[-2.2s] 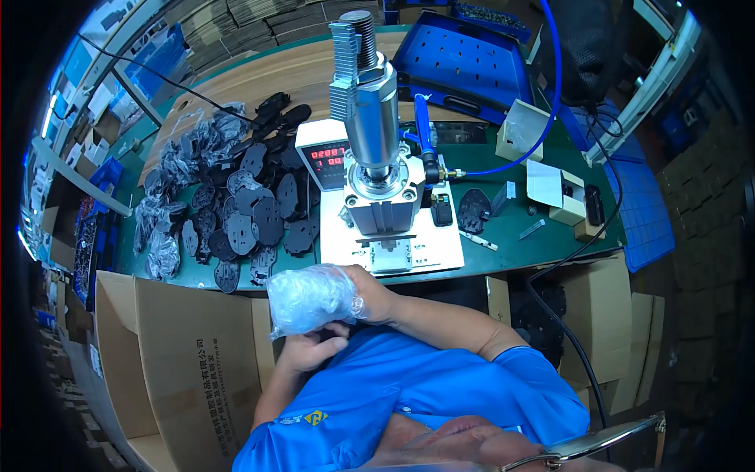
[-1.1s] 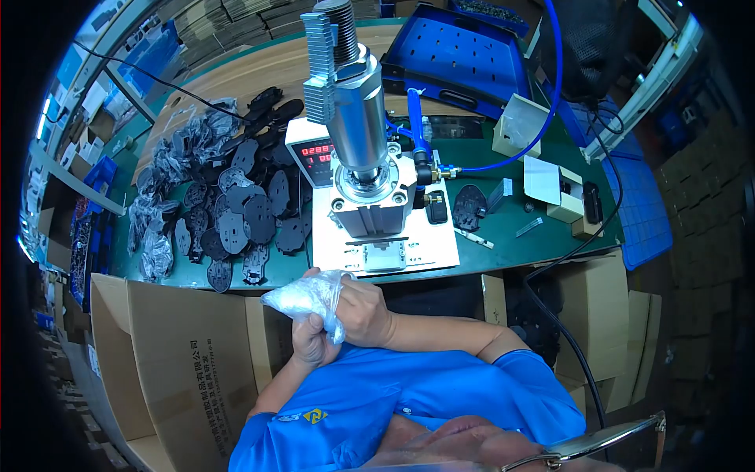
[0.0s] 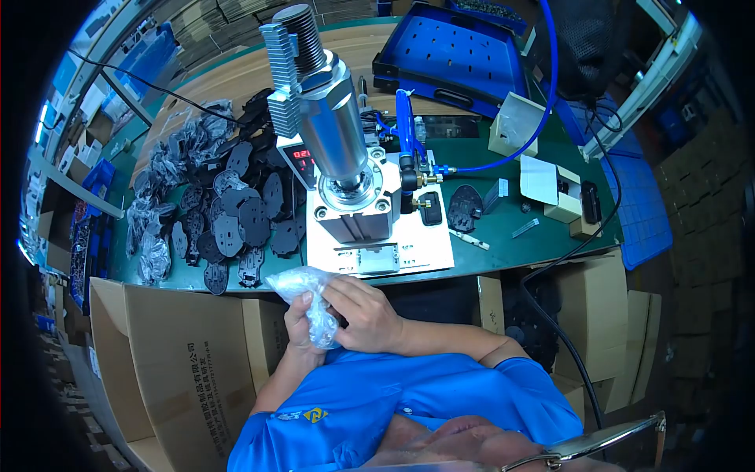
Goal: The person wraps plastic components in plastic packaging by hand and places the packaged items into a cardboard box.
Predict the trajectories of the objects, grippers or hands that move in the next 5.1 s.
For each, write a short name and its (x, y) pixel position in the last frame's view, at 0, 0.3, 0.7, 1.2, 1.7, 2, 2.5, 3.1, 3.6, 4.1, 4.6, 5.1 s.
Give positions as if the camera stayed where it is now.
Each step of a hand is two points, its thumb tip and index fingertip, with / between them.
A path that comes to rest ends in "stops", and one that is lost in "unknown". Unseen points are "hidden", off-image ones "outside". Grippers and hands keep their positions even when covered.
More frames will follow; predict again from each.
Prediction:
crumpled clear plastic bag bundle: (304, 297) (296, 296) (265, 280) (265, 277) (262, 277) (278, 294) (280, 311) hidden hidden hidden hidden hidden
left hand: (307, 301)/(319, 279) (291, 299)/(303, 279) (265, 279)/(264, 265) (268, 278)/(266, 263) (267, 281)/(264, 265) (270, 277)/(264, 259) (265, 279)/(262, 260) (248, 268)/(258, 253) (250, 268)/(260, 253) (241, 292)/(247, 277) (256, 278)/(258, 263) (259, 273)/(256, 261)
right hand: (331, 316)/(323, 293) (341, 323)/(332, 300) (518, 285)/(513, 283) (534, 134)/(528, 128) (478, 90)/(468, 100) (446, 92)/(444, 105) (448, 86)/(438, 104) (438, 95)/(433, 111) (433, 93)/(430, 108) (439, 103)/(447, 114) (443, 106)/(454, 116) (454, 102)/(466, 116)

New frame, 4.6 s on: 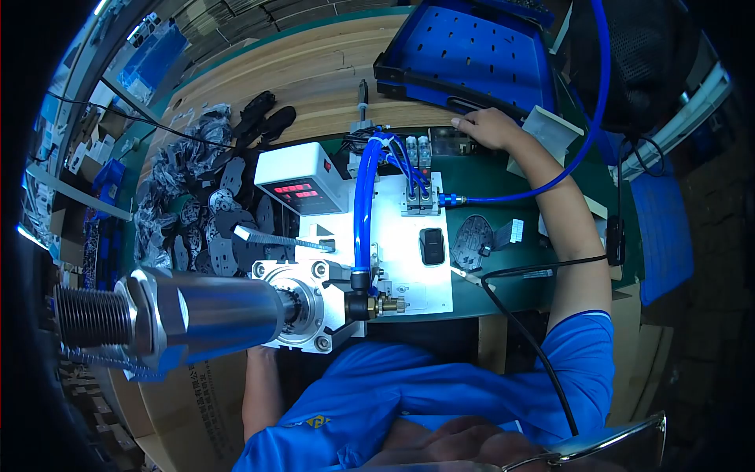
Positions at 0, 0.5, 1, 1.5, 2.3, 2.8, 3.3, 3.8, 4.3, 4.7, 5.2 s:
right hand: (455, 120)/(469, 129) (469, 115)/(483, 129) (476, 111)/(483, 136) (476, 115)/(481, 133) (474, 117)/(488, 136) (473, 122)/(490, 137) (479, 130)/(473, 125) (476, 133)/(458, 121) (475, 141)/(450, 124) (476, 144)/(449, 127) (478, 145)/(447, 130)

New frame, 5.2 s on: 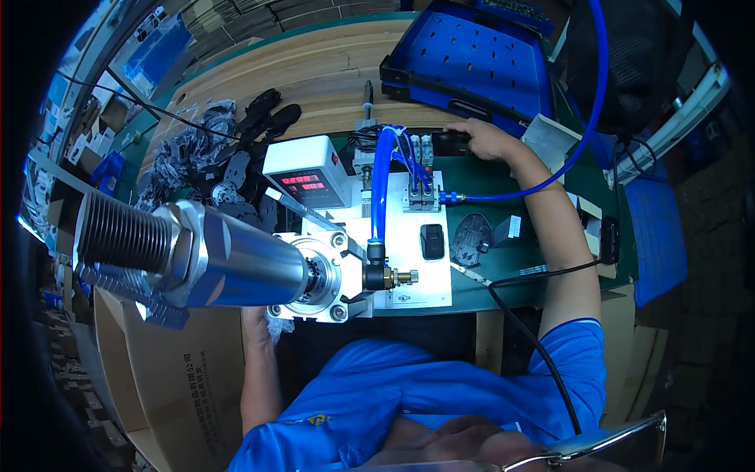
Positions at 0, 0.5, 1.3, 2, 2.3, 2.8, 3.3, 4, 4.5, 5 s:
right hand: (478, 146)/(449, 131) (480, 145)/(448, 132) (475, 144)/(448, 128) (472, 140)/(450, 130) (464, 134)/(446, 126) (461, 127)/(450, 122) (465, 125)/(457, 122) (489, 135)/(475, 127) (491, 131)/(482, 131) (495, 128)/(488, 130)

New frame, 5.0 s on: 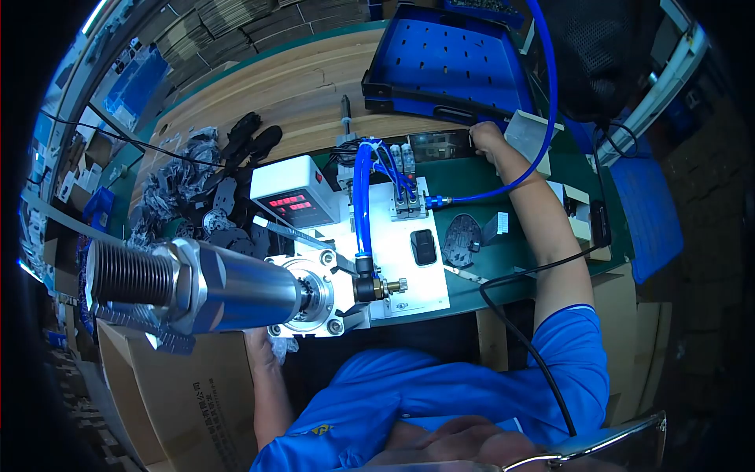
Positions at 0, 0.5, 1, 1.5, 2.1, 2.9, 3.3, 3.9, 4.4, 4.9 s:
crumpled clear plastic bag bundle: (282, 345) (280, 354) (279, 356) (281, 351) (283, 345) (269, 330) (264, 321) (262, 318) (262, 317) (312, 372)
left hand: (264, 323)/(255, 301) (264, 322)/(253, 302) (260, 323)/(248, 304) (262, 322)/(253, 301) (267, 325)/(256, 300) (267, 325)/(260, 302) (267, 324)/(263, 305) (263, 321)/(261, 305) (261, 321)/(261, 304) (316, 391)/(315, 325)
right hand: (474, 127)/(467, 130) (471, 128)/(466, 133) (472, 124)/(468, 126) (473, 124)/(468, 127) (478, 122)/(474, 121) (483, 122)/(480, 123) (496, 112)/(492, 112) (589, 175)/(583, 168) (496, 351)/(497, 353) (327, 396)/(321, 334)

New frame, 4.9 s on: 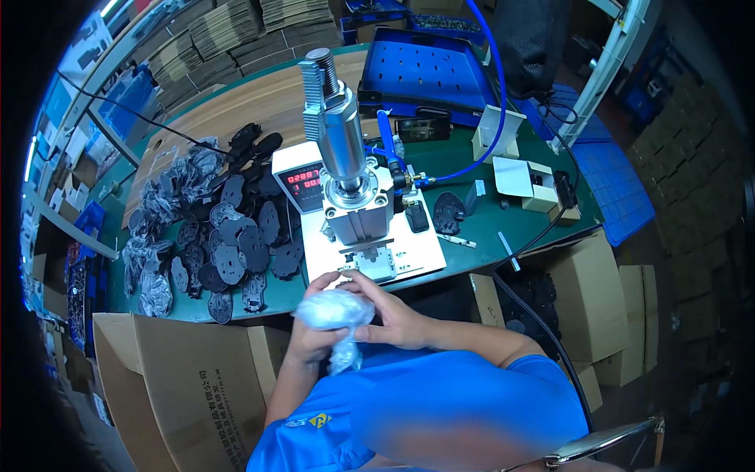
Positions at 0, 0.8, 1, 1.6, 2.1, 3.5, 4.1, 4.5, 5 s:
crumpled clear plastic bag bundle: (335, 316) (360, 301) (358, 299) (330, 309) (298, 347) (306, 352) (306, 354) (298, 391) outside
left hand: (339, 334)/(334, 275) (384, 344)/(345, 288) (375, 332)/(347, 288) (337, 344)/(304, 308) (309, 378)/(270, 354) (298, 359)/(289, 353) (297, 357)/(290, 360) (300, 407)/(269, 389) outside
right hand: (351, 334)/(342, 277) (348, 314)/(353, 268) (349, 314)/(351, 268) (331, 301)/(320, 291) (295, 335)/(292, 330) (297, 361)/(295, 345) (294, 364)/(296, 348) (293, 387)/(287, 376) (302, 456)/(303, 453)

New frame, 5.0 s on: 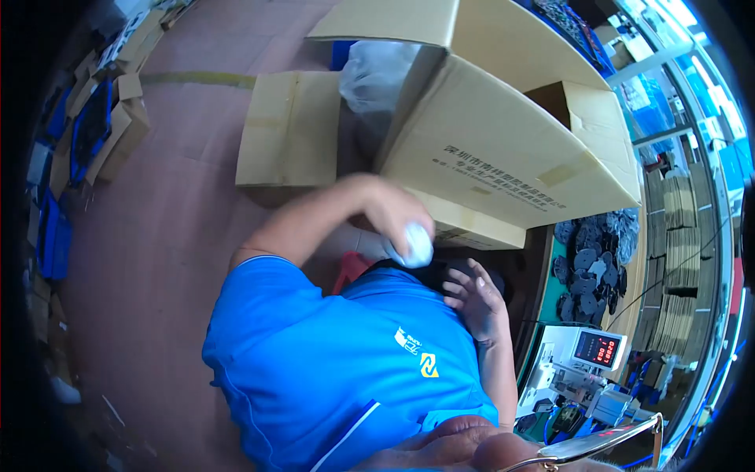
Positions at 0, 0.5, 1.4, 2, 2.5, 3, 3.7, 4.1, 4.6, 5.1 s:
crumpled clear plastic bag bundle: (412, 244) (367, 66) hidden hidden hidden hidden hidden hidden hidden hidden
left hand: (401, 255)/(423, 243) (373, 69)/(354, 61) (495, 159)/(500, 182) (436, 178)/(440, 195) (419, 235)/(421, 236) (423, 251)/(422, 244) outside (623, 409)/(631, 414) (601, 386)/(610, 388) (554, 299)/(567, 293)
right hand: (479, 278)/(464, 266) (507, 303)/(500, 296) (499, 305)/(493, 303) (494, 305)/(488, 302) (503, 365)/(497, 360) outside outside outside (566, 471)/outside (509, 383)/(516, 379)

